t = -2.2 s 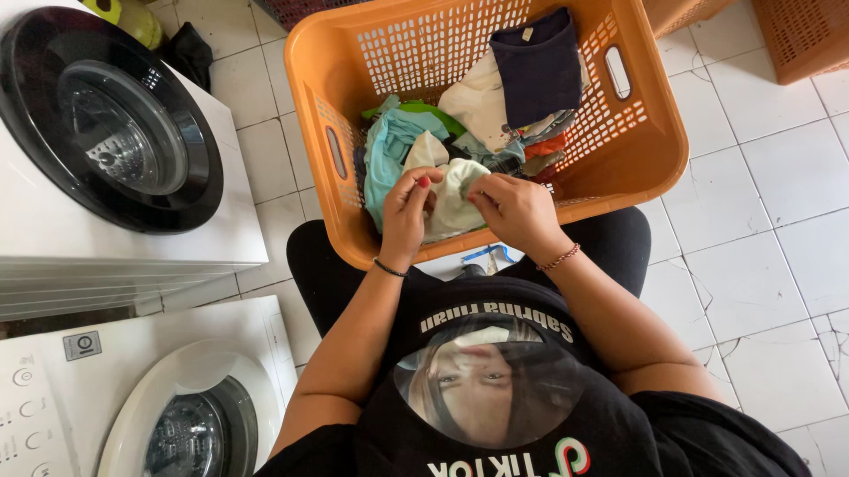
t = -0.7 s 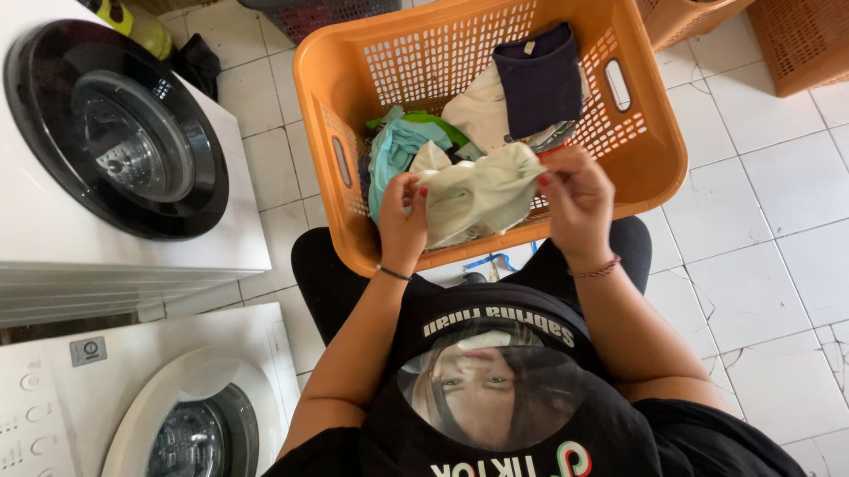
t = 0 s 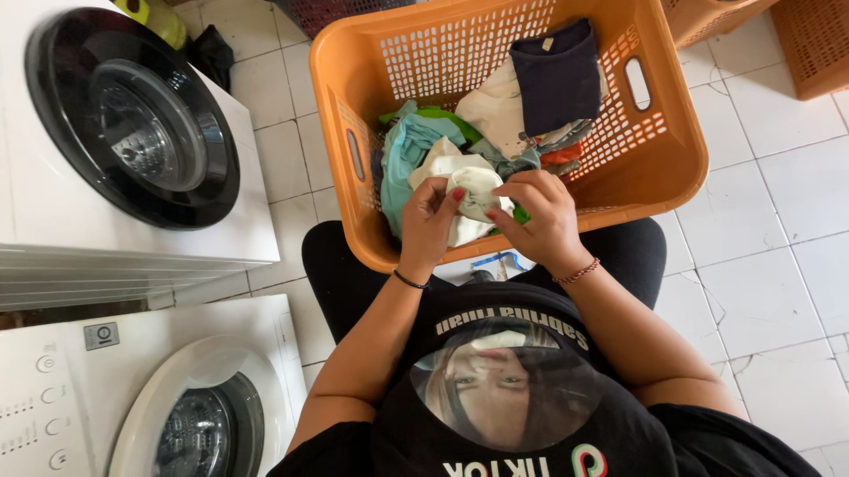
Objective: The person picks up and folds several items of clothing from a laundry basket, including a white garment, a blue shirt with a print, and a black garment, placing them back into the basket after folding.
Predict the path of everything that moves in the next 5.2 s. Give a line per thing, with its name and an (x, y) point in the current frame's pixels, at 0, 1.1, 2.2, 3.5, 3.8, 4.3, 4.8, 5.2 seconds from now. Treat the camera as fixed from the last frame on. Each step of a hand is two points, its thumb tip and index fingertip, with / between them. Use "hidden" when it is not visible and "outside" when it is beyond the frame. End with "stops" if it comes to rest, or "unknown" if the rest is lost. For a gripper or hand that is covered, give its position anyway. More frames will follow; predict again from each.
pale cream-white shirt: (462, 189) (456, 184) (456, 182) (481, 189) (491, 184) (460, 180) stops
left hand: (460, 192)/(461, 193) (469, 203)/(465, 185) (478, 210)/(475, 214) (456, 207)/(459, 198) (414, 189)/(416, 182) (483, 210)/(484, 201) (441, 191)/(450, 188) (458, 196)/(464, 190)
right hand: (492, 211)/(501, 195) (489, 214)/(484, 185) (484, 221)/(486, 222) (516, 202)/(518, 191) (612, 172)/(616, 174) (494, 213)/(497, 207) (492, 202)/(488, 185) (489, 214)/(493, 205)

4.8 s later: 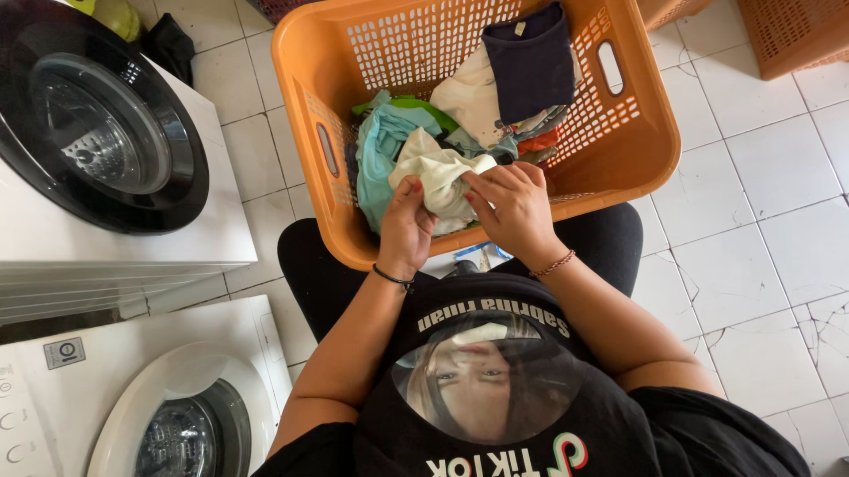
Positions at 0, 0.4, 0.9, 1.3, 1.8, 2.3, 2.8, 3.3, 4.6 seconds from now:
pale cream-white shirt: (439, 178) (439, 177) (451, 189) (439, 175) (441, 189) (442, 182) (443, 184) (435, 177) (473, 178)
left hand: (417, 184)/(426, 180) (434, 188)/(440, 181) (412, 197)/(418, 186) (478, 218)/(461, 196) (417, 188)/(427, 188) (444, 197)/(450, 205) (432, 193)/(443, 209) (443, 198)/(450, 212) (440, 160)/(441, 155)
right hand: (468, 193)/(463, 176) (466, 206)/(470, 196) (540, 182)/(534, 186) (485, 186)/(486, 190) (490, 194)/(487, 191) (477, 216)/(479, 208) (495, 214)/(488, 206) (472, 236)/(481, 226) (557, 167)/(579, 123)

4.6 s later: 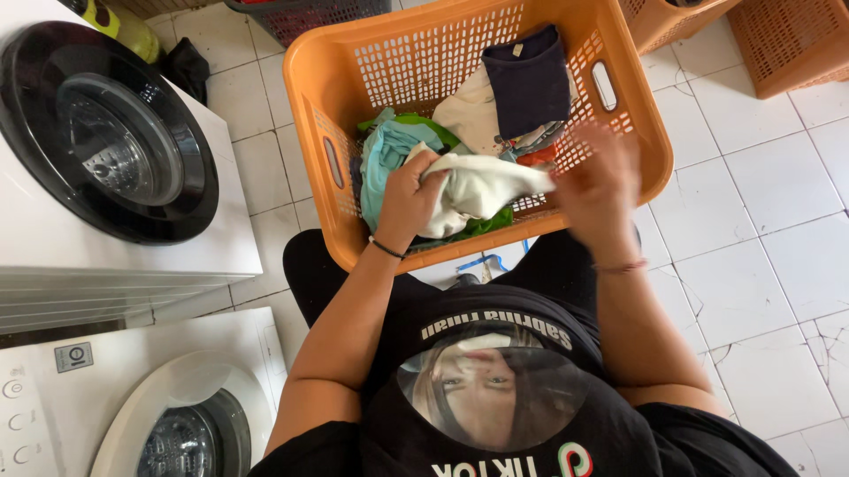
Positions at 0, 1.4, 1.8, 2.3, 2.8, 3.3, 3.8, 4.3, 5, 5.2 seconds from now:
pale cream-white shirt: (475, 187) (449, 180) (488, 165) (495, 148) (447, 141) (382, 200) (386, 197) (393, 201) (384, 207) (383, 201)
left hand: (443, 169)/(444, 165) (420, 104)/(417, 103) (382, 128)/(382, 120) (353, 94)/(367, 84) (325, 73)/(332, 62) (399, 303)/(391, 268) (388, 287)/(387, 271) (369, 268)/(370, 257) (350, 265)/(345, 251) (354, 263)/(350, 250)
right hand: (556, 176)/(576, 133) (497, 175)/(500, 162) (575, 120)/(602, 108) (627, 149)/(616, 120) (558, 239)/(569, 226) (409, 302)/(410, 294) (452, 170)/(450, 153) (472, 236)/(469, 230) (444, 186)/(443, 183) (422, 170)/(408, 165)

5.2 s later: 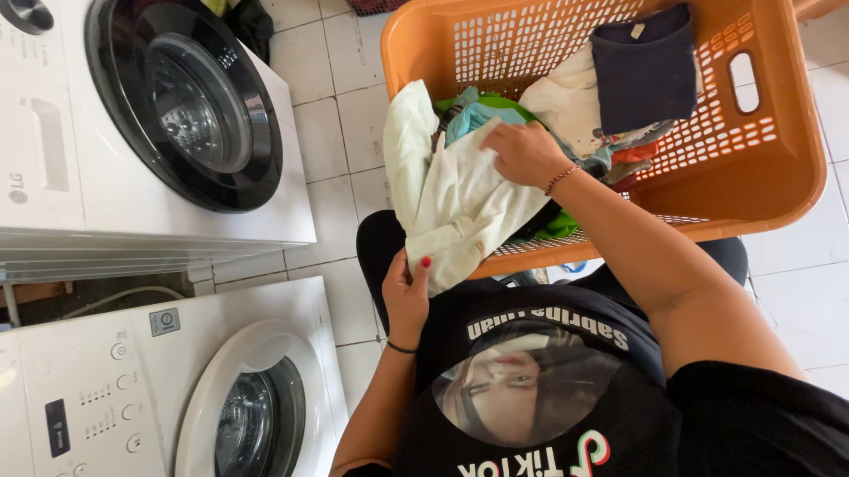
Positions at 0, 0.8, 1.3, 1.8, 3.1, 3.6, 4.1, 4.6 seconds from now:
pale cream-white shirt: (458, 192) (462, 185) (458, 196) (451, 199) (493, 194) (491, 205) (509, 211) (511, 171)
left hand: (425, 258)/(420, 242) (424, 264)/(431, 246) (392, 241)/(381, 217) (401, 185)/(403, 178) (414, 234)/(421, 229) (412, 231)/(404, 233) (442, 201)/(434, 207) (487, 207)/(482, 179)
right hand: (499, 161)/(484, 154) (522, 150)/(520, 140) (522, 176)/(512, 178) (476, 159)/(462, 150) (546, 154)/(533, 145) (463, 299)/(438, 221) (457, 298)/(465, 204) (534, 173)/(522, 170)

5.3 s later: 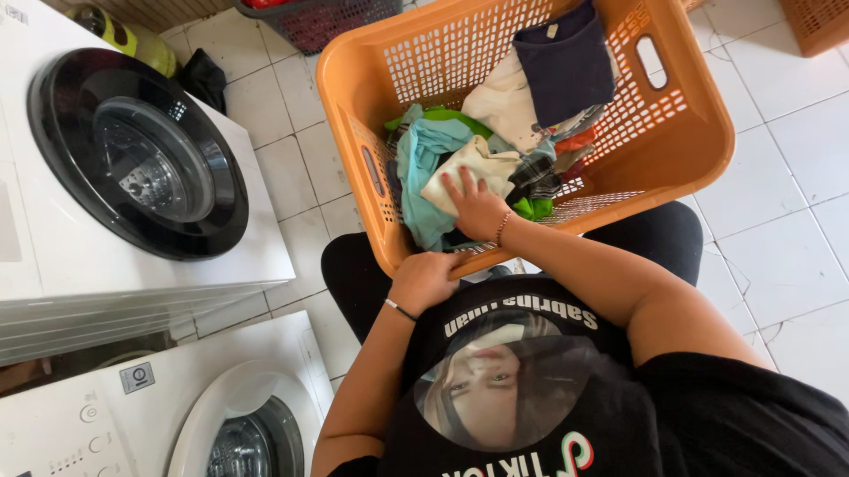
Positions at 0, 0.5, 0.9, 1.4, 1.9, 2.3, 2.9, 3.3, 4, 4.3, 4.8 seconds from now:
pale cream-white shirt: (471, 172) (474, 166) outside (569, 72) (578, 77) stops
light blue printed shirt: (424, 170) (424, 170) (424, 170) (424, 170) (428, 147) (446, 156) (489, 198) (524, 209) (561, 203) (548, 212) (524, 174)
orange laundry basket: (523, 126) (523, 126) (501, 119) (518, 109) (531, 106) (531, 124) stops
left hand: (456, 281)/(470, 253) (441, 278)/(459, 248) (442, 278)/(458, 251) (447, 272)/(460, 245) (453, 268)/(464, 240) (470, 211)/(434, 176) (407, 194)/(421, 184) (426, 178)/(439, 176) (502, 172)/(491, 130) (514, 197)/(515, 177) (486, 160)/(483, 159)
right hand: (456, 226)/(444, 174) (494, 178)/(471, 144) (612, 39)/outside (570, 123)/(555, 95) (447, 207)/(444, 193) (468, 160)/(470, 165) (542, 139)/(546, 144) (585, 127)/(593, 120) (563, 154)/(547, 151) (555, 178)/(541, 152) (507, 199)/(526, 201)

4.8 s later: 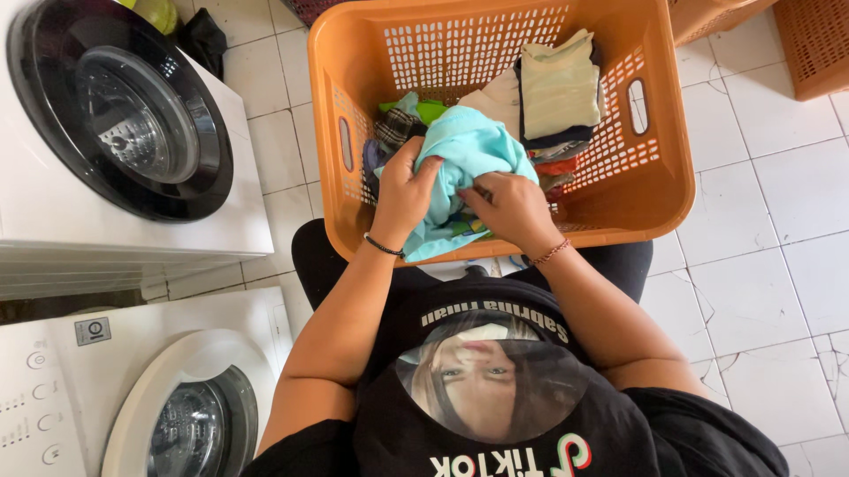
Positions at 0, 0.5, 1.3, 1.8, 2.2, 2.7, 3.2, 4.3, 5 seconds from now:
light blue printed shirt: (462, 170) (467, 185) (434, 221) (465, 194) (449, 177) (446, 188) (441, 194) (447, 191) (453, 193)
left hand: (441, 154)/(441, 153) (462, 185)/(435, 168) (444, 161)/(442, 172) (460, 188)/(448, 184) (398, 169)/(408, 174) (430, 191)/(431, 199) (397, 183)/(404, 189) (409, 197)/(416, 198) (415, 199)/(423, 201)
right hand: (462, 196)/(481, 201) (519, 162)/(503, 161) (464, 202)/(471, 188) (495, 177)/(479, 179) (514, 158)/(502, 147) (481, 189)/(472, 169) (483, 182)/(487, 174) (480, 197)/(489, 182) (487, 201)/(492, 194)

